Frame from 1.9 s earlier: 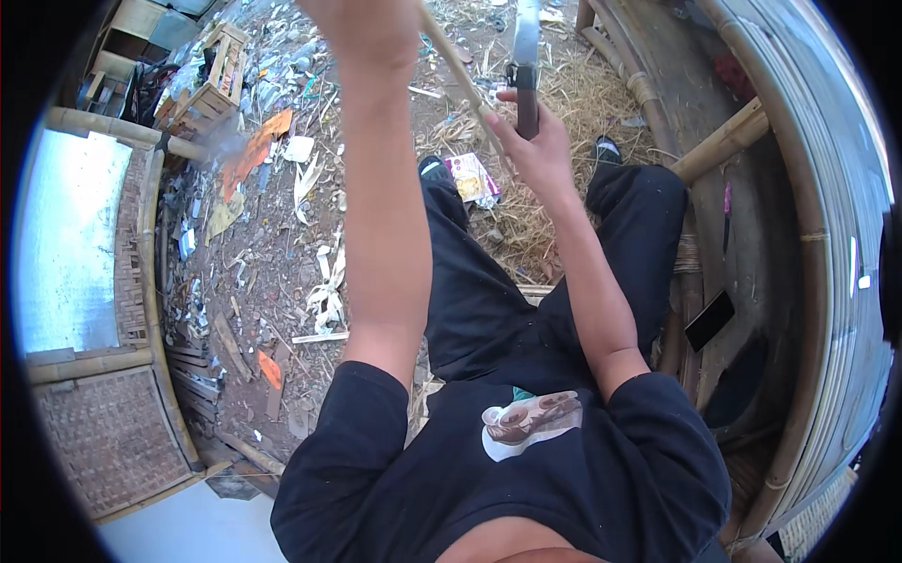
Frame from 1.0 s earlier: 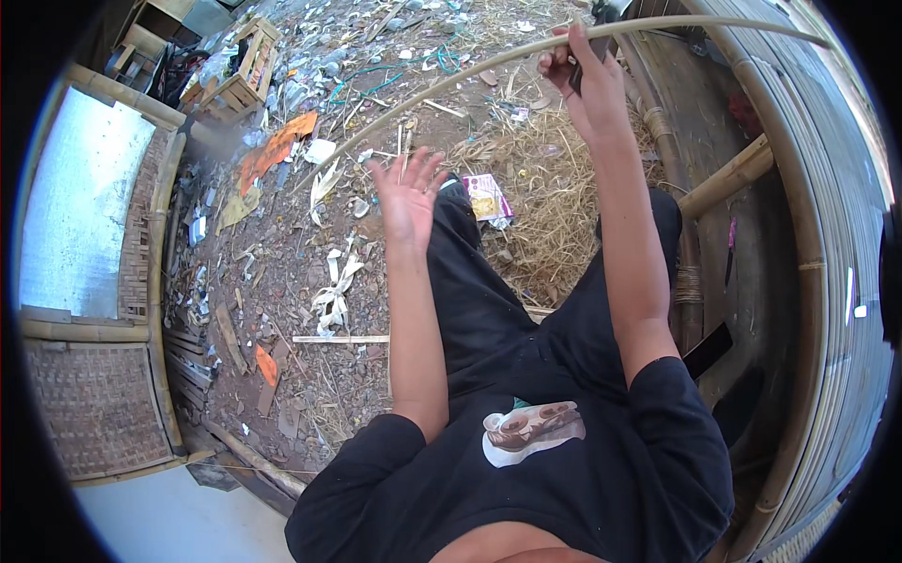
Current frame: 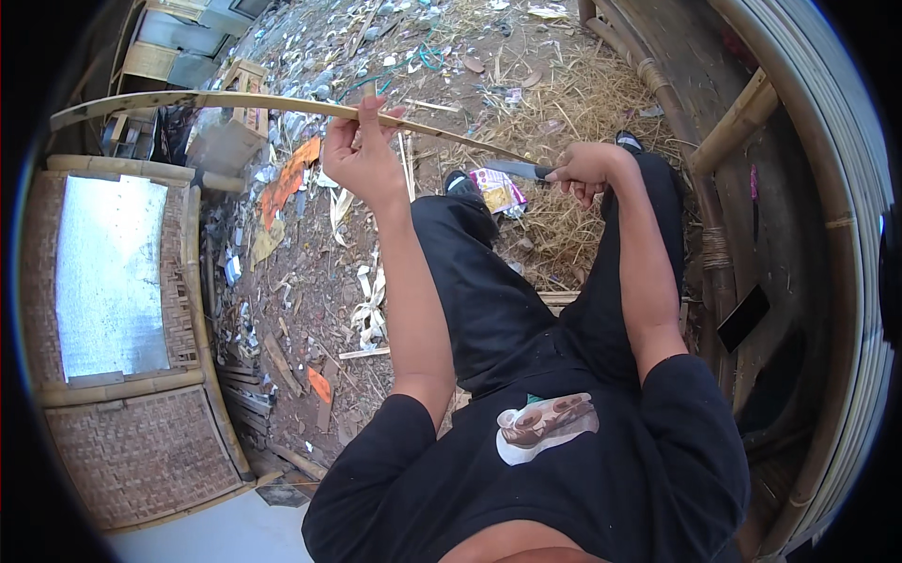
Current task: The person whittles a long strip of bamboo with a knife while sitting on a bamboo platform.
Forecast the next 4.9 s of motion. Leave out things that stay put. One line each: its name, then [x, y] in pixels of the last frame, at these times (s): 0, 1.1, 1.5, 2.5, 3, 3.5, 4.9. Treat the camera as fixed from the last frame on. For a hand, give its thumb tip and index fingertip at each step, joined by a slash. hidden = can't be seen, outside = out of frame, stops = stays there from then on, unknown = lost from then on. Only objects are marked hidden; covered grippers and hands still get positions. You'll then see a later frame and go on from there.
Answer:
long bamboo strip: [310, 107] [394, 152] [382, 161] [380, 153] [373, 148] [380, 134] [380, 130]
knife with dark handle: [533, 170] [521, 73] [564, 72] [532, 127] [571, 105] [567, 115] [526, 151]
left hand: [366, 94]/[369, 103] [103, 254]/[220, 191] [134, 283]/[223, 219] [124, 276]/[225, 212] [122, 262]/[215, 205] [142, 134]/[230, 167] [158, 125]/[232, 164]
right hand: [549, 173]/[570, 187] [544, 114]/[549, 123] [566, 124]/[563, 113] [548, 179]/[559, 181] [549, 158]/[555, 156] [565, 154]/[567, 154] [549, 175]/[559, 176]

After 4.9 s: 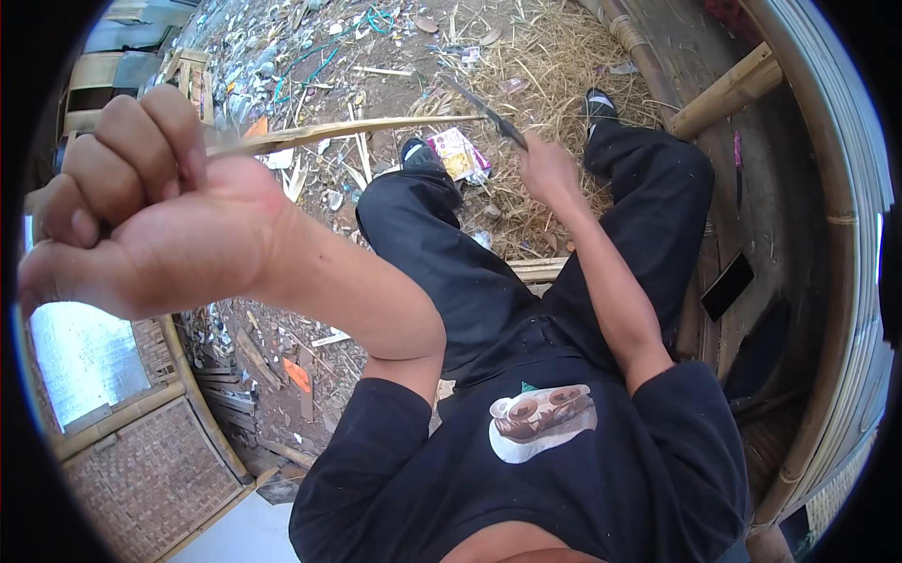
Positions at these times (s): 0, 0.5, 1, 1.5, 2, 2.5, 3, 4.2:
long bamboo strip: [296, 137] [283, 146] [270, 153] [270, 154] [265, 143] [284, 166] [291, 160] [297, 131]
knife with dark handle: [490, 115] [477, 75] [518, 44] [514, 33] [486, 128] [492, 82] [485, 108] [495, 128]
right hand: [518, 141]/[529, 141] [501, 121]/[512, 117] [506, 99]/[514, 96] [497, 85]/[511, 75] [516, 152]/[527, 155] [524, 119]/[531, 123] [500, 145]/[507, 146] [509, 155]/[518, 156]

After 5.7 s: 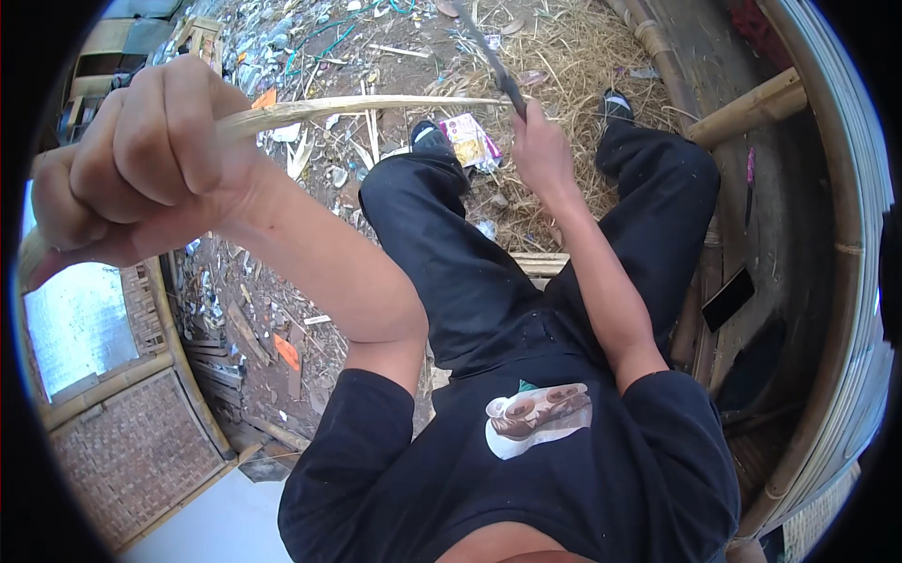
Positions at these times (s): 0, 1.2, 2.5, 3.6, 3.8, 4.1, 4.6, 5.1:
long bamboo strip: [289, 113] [283, 133] [437, 8] [327, 142] [337, 134] [336, 90] [378, 7] [355, 31]
knife with dark handle: [498, 68] [538, 121] outside [597, 67] [606, 66] [601, 61] [617, 71] [537, 65]
left hand: [53, 272]/[105, 255] [67, 300]/[114, 275] [396, 112]/[417, 103] [409, 119]/[417, 122] [408, 96]/[410, 89] [338, 61]/[399, 51] [348, 0]/[402, 26] [305, 25]/[364, 45]
right hand: [520, 117]/[531, 120] [545, 153]/[554, 157] outside [568, 90]/[566, 96] [577, 83]/[571, 93] [588, 77]/[577, 93] [606, 93]/[601, 109] [517, 103]/[524, 103]

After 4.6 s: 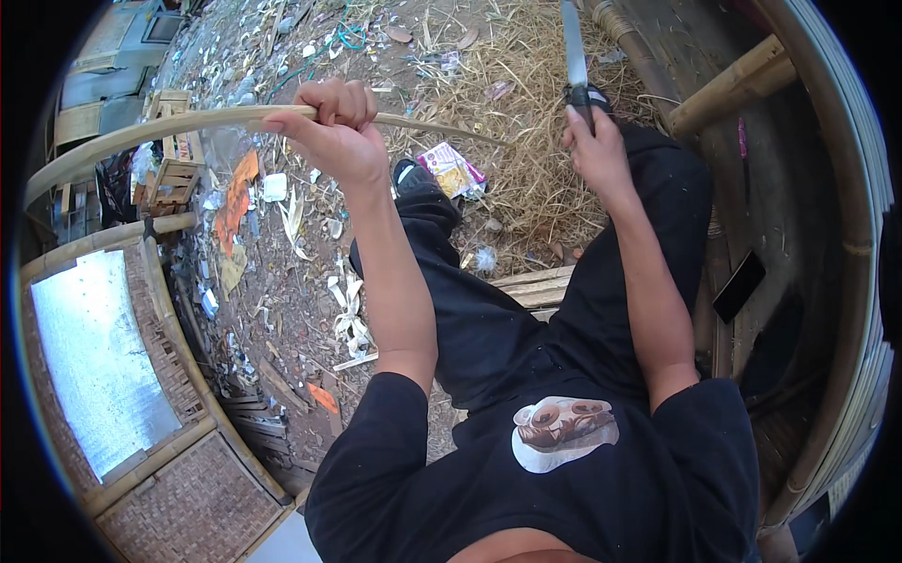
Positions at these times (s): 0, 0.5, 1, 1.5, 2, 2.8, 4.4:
long bamboo strip: [289, 113] [280, 140] [288, 130] [296, 136] [300, 132] [297, 131] [292, 127]
knife with dark handle: [576, 77] [486, 100] [472, 146] [481, 117] [505, 106] [514, 104] [484, 158]
left hand: [253, 126]/[325, 117] [227, 159]/[296, 146] [237, 153]/[313, 141] [243, 167]/[319, 147] [252, 159]/[327, 140] [249, 157]/[322, 135] [247, 145]/[314, 137]
right hand: [569, 106]/[569, 123] [474, 148]/[483, 144] [482, 171]/[491, 170] [482, 167]/[492, 168] [484, 144]/[492, 144] [499, 140]/[505, 141] [500, 183]/[507, 176]

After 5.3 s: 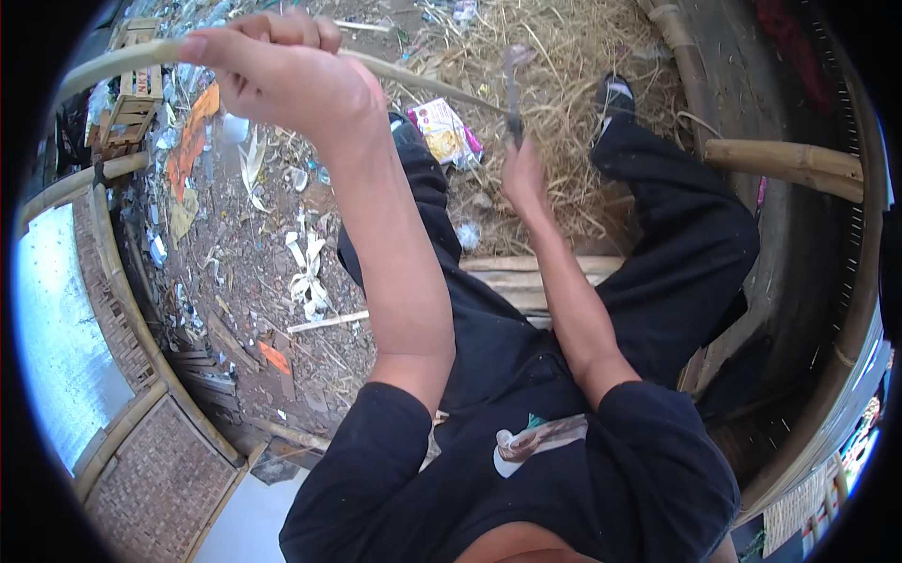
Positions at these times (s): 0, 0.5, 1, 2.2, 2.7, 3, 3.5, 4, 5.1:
long bamboo strip: [268, 46] [292, 31] [293, 21] [317, 4] [303, 20] [310, 6] [328, 10] [340, 6] [354, 20]
knife with dark handle: [513, 108] [543, 71] [562, 68] [526, 160] [546, 148] [568, 100] [527, 104] [528, 125] [574, 90]
left hand: [175, 59]/[276, 55] [174, 41]/[284, 37] [186, 30]/[298, 35] outside/[316, 14] [177, 41]/[291, 6] [203, 18]/outside [226, 10]/[345, 9] [217, 34]/[341, 20] outside
right hand: [516, 138]/[525, 140] [522, 112]/[532, 109] [525, 98]/[531, 100] [528, 167]/[534, 167] [565, 172]/[568, 180] [575, 135]/[577, 138] [541, 139]/[543, 140] [535, 139]/[537, 145] [529, 117]/[534, 121]

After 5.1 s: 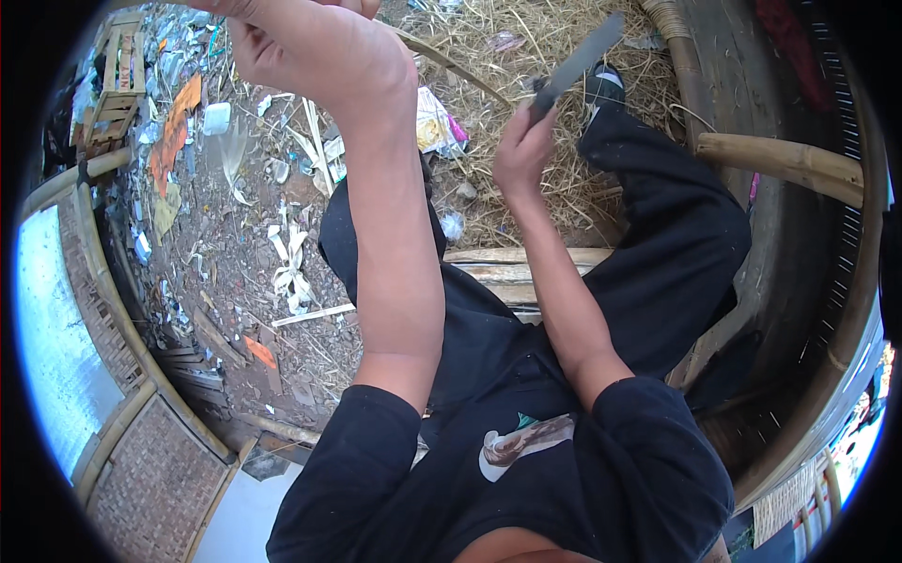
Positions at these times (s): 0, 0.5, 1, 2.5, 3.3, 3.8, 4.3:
long bamboo strip: [317, 8] outside [322, 4] outside outside [323, 12] [331, 15]
knife with dark handle: [561, 79] [512, 110] [518, 94] [516, 115] [501, 99] [595, 36] [541, 42]
left hand: outside outside outside/[293, 10] [171, 30]/outside [171, 21]/outside [190, 28]/[280, 19] [196, 0]/[289, 6]
right hand: [513, 106]/[518, 111] [512, 132]/[522, 137] [520, 119]/[527, 129] [517, 128]/[521, 139] [511, 126]/[518, 136] [564, 62]/[554, 83] [534, 71]/[533, 80]

